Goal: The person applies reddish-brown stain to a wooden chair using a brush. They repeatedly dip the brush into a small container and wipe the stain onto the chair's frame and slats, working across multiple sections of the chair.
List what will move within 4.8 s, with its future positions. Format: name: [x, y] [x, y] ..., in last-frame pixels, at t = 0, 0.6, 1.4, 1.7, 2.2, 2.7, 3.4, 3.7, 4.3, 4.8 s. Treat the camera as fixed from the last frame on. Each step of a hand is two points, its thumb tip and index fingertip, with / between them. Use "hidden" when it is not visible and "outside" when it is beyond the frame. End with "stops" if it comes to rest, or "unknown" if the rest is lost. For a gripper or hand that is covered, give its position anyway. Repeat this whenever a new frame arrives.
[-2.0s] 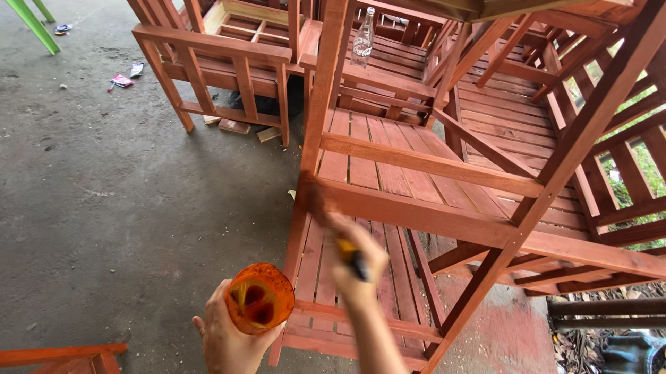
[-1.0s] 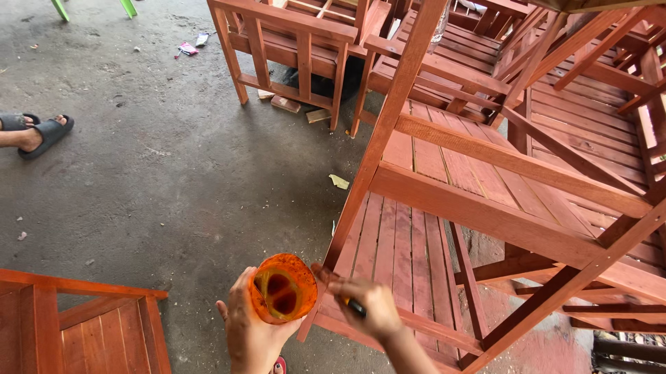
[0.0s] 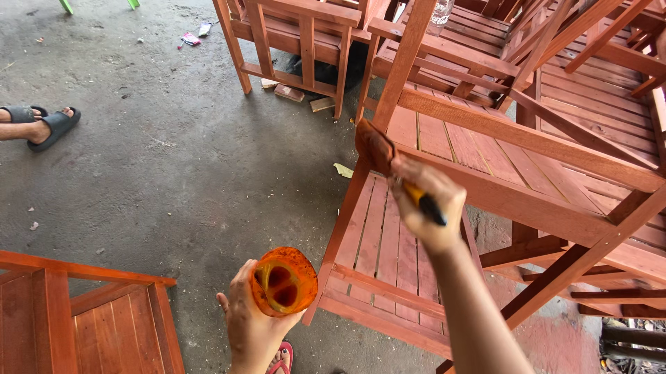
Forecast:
orange plastic stain cup: [284, 282] [271, 301] [260, 339] [270, 342] [266, 343] [266, 345] [292, 359] [267, 338] [244, 344] [249, 347]
paintbrush with yellow and black handle: [401, 177] [324, 303] [336, 295] [310, 343] [312, 333] [332, 346] outside [338, 335] [347, 281] [302, 344]
left hand: [305, 306]/[253, 264] [290, 329]/[239, 280] [272, 370]/[233, 312] [279, 371]/[244, 316] outside/[241, 318] [277, 371]/[242, 318] [299, 371]/[275, 329] [279, 365]/[244, 315] [259, 368]/[218, 322] outside/[221, 326]
right hand: [396, 178]/[398, 165] [326, 307]/[322, 295] [338, 306]/[334, 293] [310, 345]/[303, 334] [315, 342]/[306, 330] [327, 354]/[329, 339] outside/[303, 369] [331, 349]/[333, 331] [345, 282]/[342, 274] [303, 359]/[294, 345]

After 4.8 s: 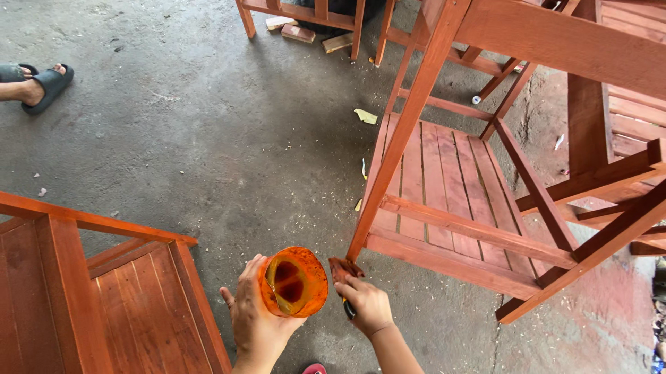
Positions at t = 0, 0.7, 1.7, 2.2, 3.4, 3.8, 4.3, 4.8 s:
orange plastic stain cup: [295, 283] [336, 281] [336, 301] [429, 338] [361, 305] [352, 309] [342, 305] [362, 312]
paintbrush with yellow and black handle: [346, 285] [407, 278] [469, 314] outside [482, 313] [547, 360] [500, 338] [487, 337]
left hand: [311, 311]/[262, 261] [350, 312]/[305, 254] [353, 329]/[309, 276] [429, 362]/[414, 298] [376, 337]/[339, 281] [369, 341]/[331, 287] [364, 335]/[323, 285] [384, 345]/[343, 292]
right hand: [348, 300]/[337, 286] [406, 283]/[409, 269] [463, 314]/[472, 307] outside [475, 315]/[485, 300] [539, 354]/[557, 352] [492, 338]/[506, 331] [475, 337]/[488, 327]

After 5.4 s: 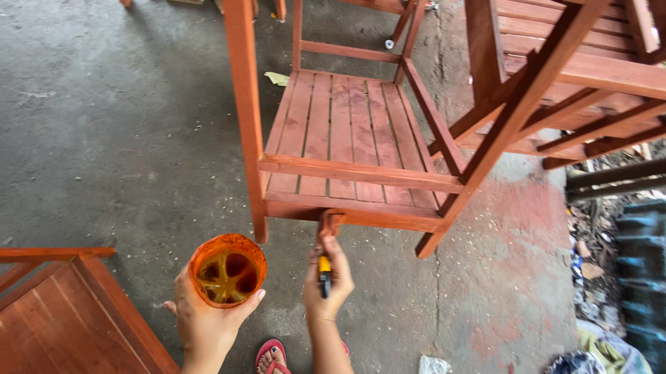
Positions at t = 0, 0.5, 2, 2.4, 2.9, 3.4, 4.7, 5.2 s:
orange plastic stain cup: [228, 271] [177, 291] [214, 285] [221, 286] [234, 273] [233, 266] [224, 209] [220, 190]
paintbrush with yellow and black handle: [326, 252] [298, 229] [389, 242] [330, 223] [296, 197] [331, 206] [305, 206] [309, 216]
left hand: [260, 291]/[203, 257] [217, 306]/[150, 290] [250, 301]/[183, 274] [257, 304]/[187, 275] [267, 289]/[199, 262] [266, 285]/[193, 252] [258, 235]/[193, 187] [250, 217]/[193, 166]
right hand: [322, 252]/[329, 241] [294, 233]/[292, 218] [385, 240]/[393, 230] [331, 222]/[338, 213] [294, 190]/[302, 191] [331, 200]/[337, 196] [310, 195]/[310, 210] [317, 207]/[317, 212]

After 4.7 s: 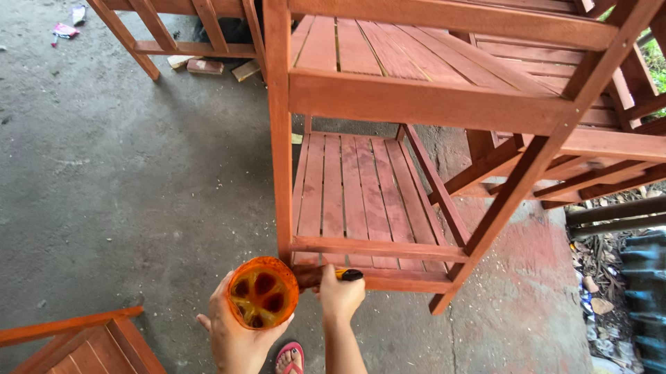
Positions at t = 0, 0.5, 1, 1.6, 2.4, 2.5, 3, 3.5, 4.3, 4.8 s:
orange plastic stain cup: [262, 293] [257, 275] [247, 267] [248, 266] [268, 283] [278, 283] [296, 282] [327, 283] [358, 293] [357, 291]
paintbrush with yellow and black handle: [328, 275] [330, 282] [331, 283] [320, 282] [387, 293] [350, 285] [367, 290] [433, 291] [430, 294] [436, 297]
left hand: [291, 314]/[235, 275] [284, 297]/[234, 255] [273, 292]/[228, 250] [274, 294]/[227, 252] [293, 307]/[249, 263] [302, 308]/[257, 262] [321, 307]/[274, 265] [355, 302]/[302, 263] [378, 321]/[331, 269] [377, 319]/[330, 267]
right hand: [331, 264]/[332, 278] [338, 274]/[338, 278] [333, 280]/[334, 277] [324, 273]/[327, 271] [380, 287]/[388, 281] [349, 285]/[357, 276] [365, 303]/[360, 286] [427, 299]/[425, 280] [428, 293]/[431, 280] [441, 304]/[430, 282]

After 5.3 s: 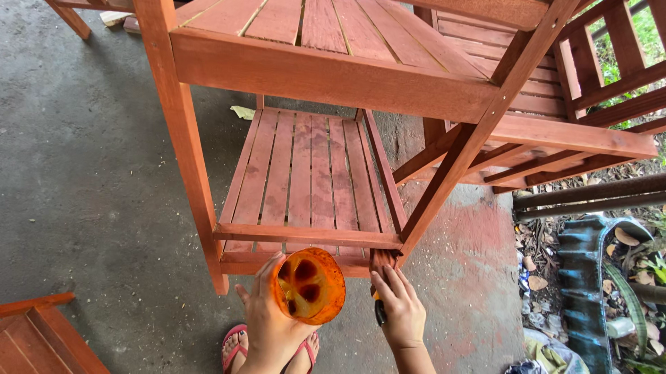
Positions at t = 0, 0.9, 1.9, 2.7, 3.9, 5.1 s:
orange plastic stain cup: [308, 287] [314, 290] [302, 290] [270, 278] [285, 284] [266, 279]
paintbrush with yellow and black handle: [381, 285] [388, 284] [372, 282] [341, 282] [385, 309] [389, 281]
left hand: [328, 311]/[281, 260] [332, 318]/[287, 263] [320, 318]/[272, 265] [297, 302]/[244, 258] [299, 302]/[256, 254] [284, 306]/[238, 262]
right hand: [383, 297]/[375, 273] [382, 279]/[390, 267] [374, 295]/[361, 276] [335, 283]/[340, 269] [382, 318]/[384, 293] [385, 285]/[388, 271]

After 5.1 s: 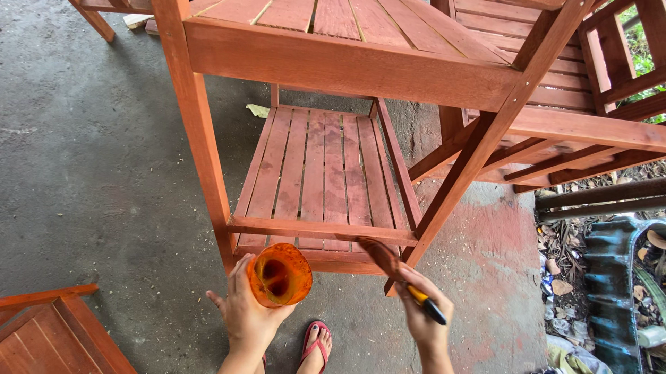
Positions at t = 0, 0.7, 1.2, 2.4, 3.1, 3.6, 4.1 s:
orange plastic stain cup: [279, 275] [236, 282] [207, 290] [144, 284] [165, 274] [178, 274] [184, 270]
paintbrush with yellow and black handle: [404, 280] [380, 279] [362, 278] [240, 281] [282, 277] [281, 220] [293, 222]
left hand: [297, 302]/[251, 257] [264, 305]/[208, 268] [237, 312]/[174, 274] [180, 302]/[110, 273] [198, 293]/[130, 261] [211, 293]/[139, 260] [216, 289]/[144, 256]
right hand: [400, 285]/[403, 270] [376, 283]/[382, 270] [354, 273]/[364, 267] [232, 288]/[239, 278] [278, 275]/[285, 266] [276, 211]/[280, 207] [287, 219]/[294, 215]

